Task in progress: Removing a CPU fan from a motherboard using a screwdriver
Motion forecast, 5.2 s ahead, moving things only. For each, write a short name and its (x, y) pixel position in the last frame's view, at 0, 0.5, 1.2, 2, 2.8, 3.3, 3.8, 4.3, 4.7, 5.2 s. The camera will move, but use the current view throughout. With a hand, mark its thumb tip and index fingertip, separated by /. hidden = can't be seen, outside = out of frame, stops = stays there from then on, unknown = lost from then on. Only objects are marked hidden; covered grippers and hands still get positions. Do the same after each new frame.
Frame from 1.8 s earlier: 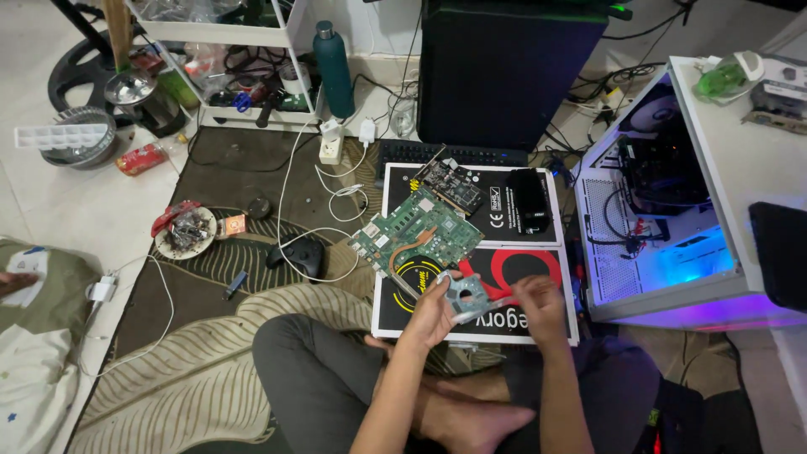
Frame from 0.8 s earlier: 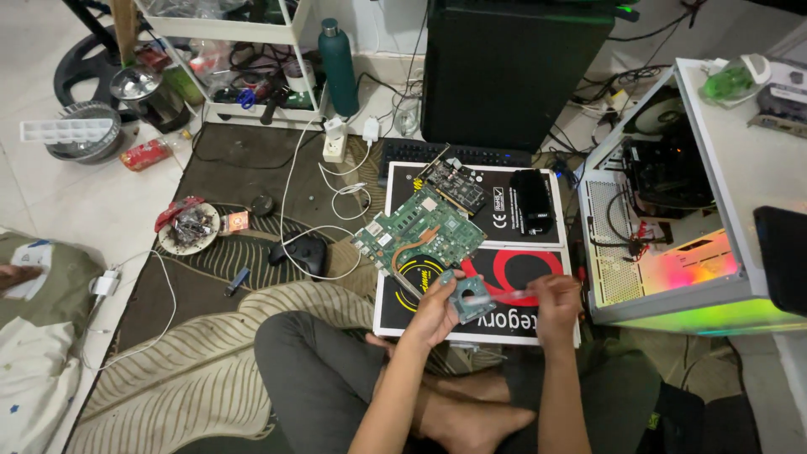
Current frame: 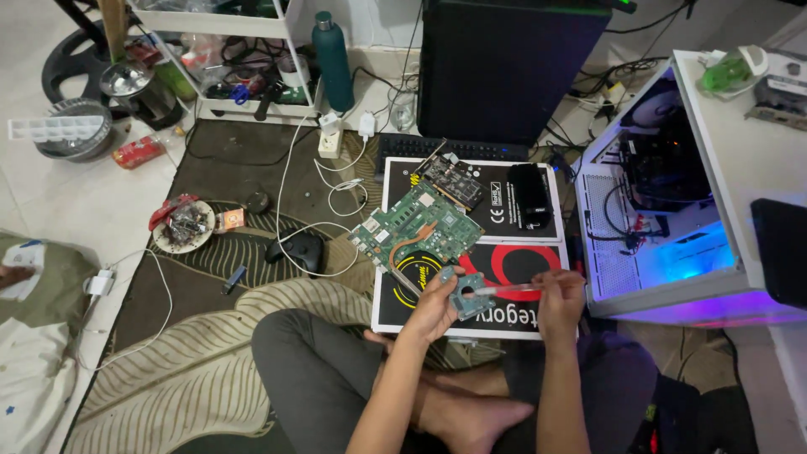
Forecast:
translucent pink toothbrush: (514, 288) (504, 296) (497, 297) (500, 297) (505, 293) (512, 289) (508, 292) (500, 300) (510, 290) (507, 286)
right hand: (547, 272)/(555, 281) (531, 279)/(539, 285) (520, 282)/(527, 289) (522, 281)/(530, 288) (531, 279)/(537, 285) (541, 276)/(550, 285) (534, 275)/(543, 286) (520, 284)/(526, 289) (535, 277)/(542, 285) (532, 274)/(544, 283)

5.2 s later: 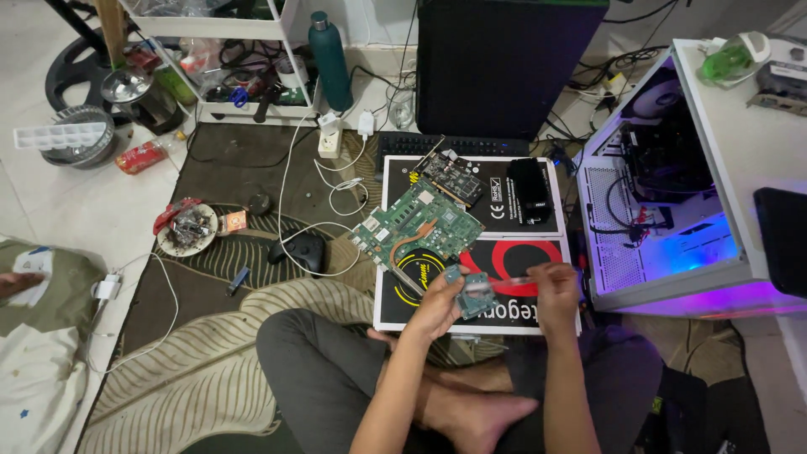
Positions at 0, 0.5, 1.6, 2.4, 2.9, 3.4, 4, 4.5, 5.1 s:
left hand: (463, 279)/(468, 270) (463, 274)/(474, 273) (467, 265)/(482, 269) (469, 265)/(483, 270) (467, 266)/(481, 270) (467, 264)/(481, 269) (466, 263)/(482, 269) (466, 263)/(481, 269) (468, 263)/(485, 264)
right hand: (535, 269)/(548, 278) (521, 276)/(531, 280) (536, 263)/(543, 267) (523, 268)/(533, 271) (545, 261)/(552, 265) (531, 265)/(538, 267) (532, 267)/(541, 270) (516, 269)/(527, 269) (524, 267)/(534, 268)

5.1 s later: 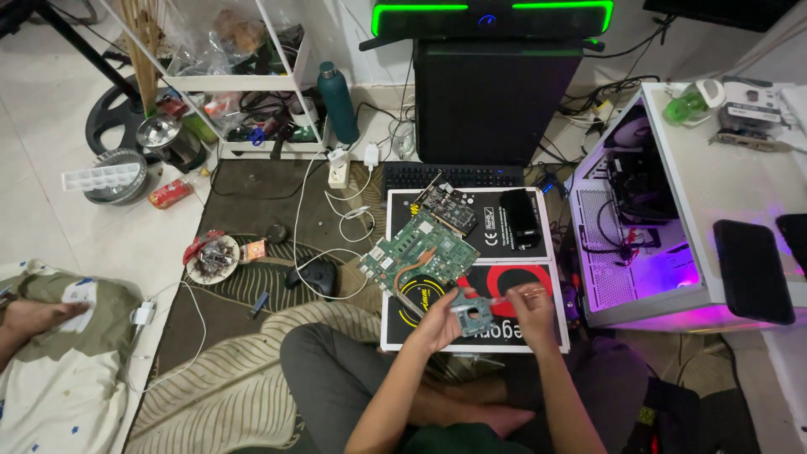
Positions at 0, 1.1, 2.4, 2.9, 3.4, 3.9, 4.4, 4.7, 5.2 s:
translucent pink toothbrush: (494, 300) (495, 302) (505, 297) (504, 299) (495, 315) (504, 309) (514, 300) (512, 300) (498, 314)
right hand: (509, 290)/(518, 291) (510, 290)/(515, 293) (521, 291)/(527, 295) (520, 285)/(527, 290) (504, 297)/(513, 301) (519, 298)/(525, 299) (536, 294)/(546, 291) (533, 295)/(542, 291) (507, 300)/(514, 298)

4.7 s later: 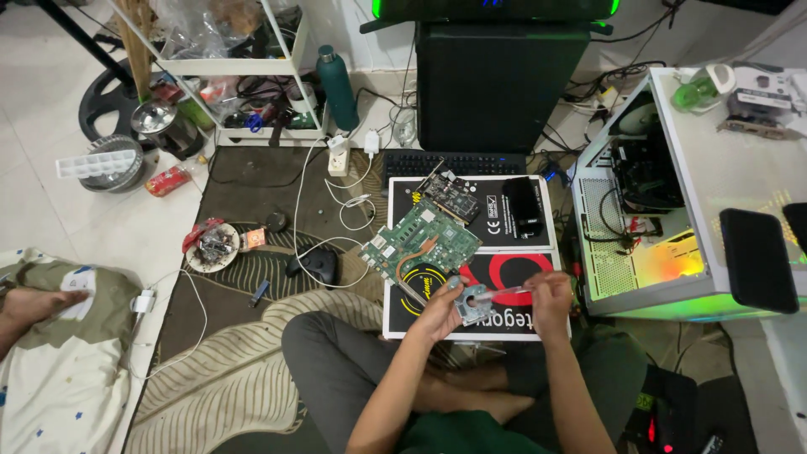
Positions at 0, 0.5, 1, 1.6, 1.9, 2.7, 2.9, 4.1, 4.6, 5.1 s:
translucent pink toothbrush: (516, 289) (502, 302) (501, 301) (506, 296) (501, 299) (511, 294) (502, 299) (511, 288) (500, 294) (506, 288)
left hand: (463, 286)/(468, 280) (465, 287)/(470, 282) (467, 287)/(470, 280) (466, 288)/(469, 281) (467, 287)/(470, 281) (467, 288)/(470, 281) (467, 288)/(470, 281) (465, 285)/(472, 283) (465, 278)/(489, 293) (461, 275)/(486, 293)
right hand: (537, 284)/(546, 279) (511, 289)/(518, 287) (516, 286)/(522, 287) (517, 284)/(526, 285) (510, 286)/(520, 287) (524, 284)/(533, 284) (521, 284)/(524, 289) (523, 273)/(528, 280) (508, 280)/(516, 283) (509, 278)/(519, 281)

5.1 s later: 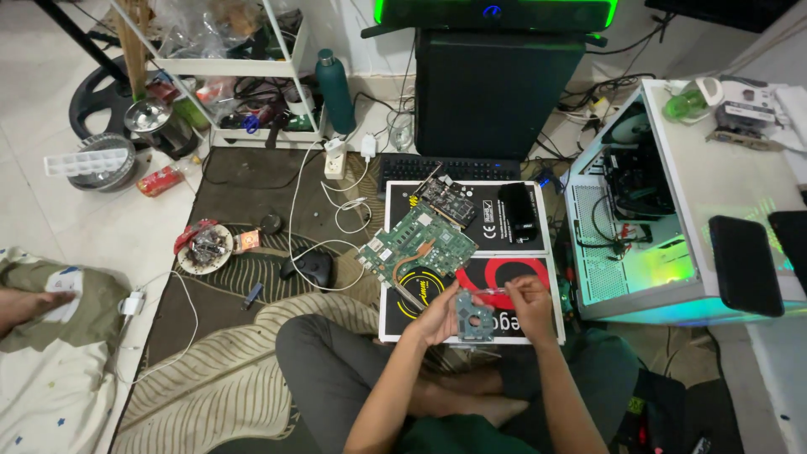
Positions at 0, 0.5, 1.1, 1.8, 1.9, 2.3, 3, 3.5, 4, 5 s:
left hand: (458, 278)/(483, 296) (459, 278)/(477, 291) (475, 304)/(472, 293) (472, 306)/(465, 293) (471, 307)/(465, 293) (471, 305)/(464, 293) (475, 308)/(468, 292) (469, 294)/(469, 286) stops
right hand: (505, 281)/(514, 285) (520, 279)/(527, 283) (518, 289)/(526, 290) (702, 282)/(769, 279) (717, 285)/(758, 289) (699, 291)/(738, 294) (506, 292)/(505, 282) (499, 290)/(509, 280) (509, 287)/(507, 287) (511, 288)/(520, 288)

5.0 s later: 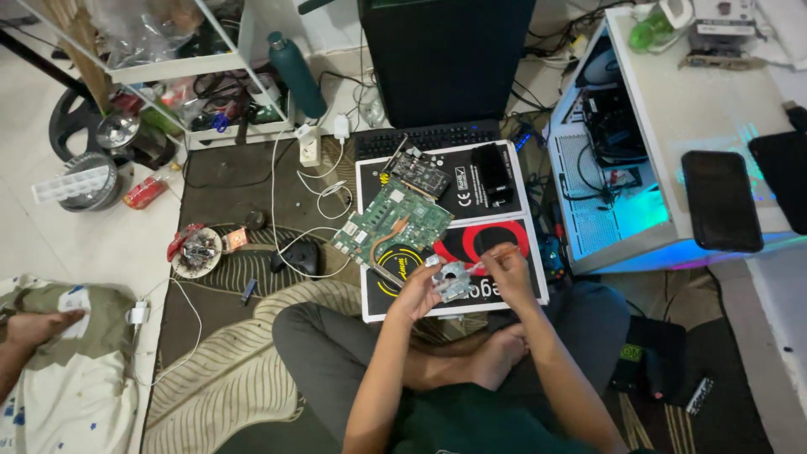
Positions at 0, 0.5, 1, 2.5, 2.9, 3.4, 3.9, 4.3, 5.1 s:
translucent pink toothbrush: (474, 267) (484, 260) (477, 272) (488, 276) (483, 277) (497, 274) (494, 276) (485, 278) (487, 277)
right hand: (485, 255)/(493, 254) (500, 244)/(506, 247) (491, 252)/(498, 256) (500, 251)/(508, 253) (493, 257)/(500, 257) (513, 256)/(520, 254) (503, 256)/(513, 256) (497, 257)/(504, 261) (506, 257)/(512, 263)

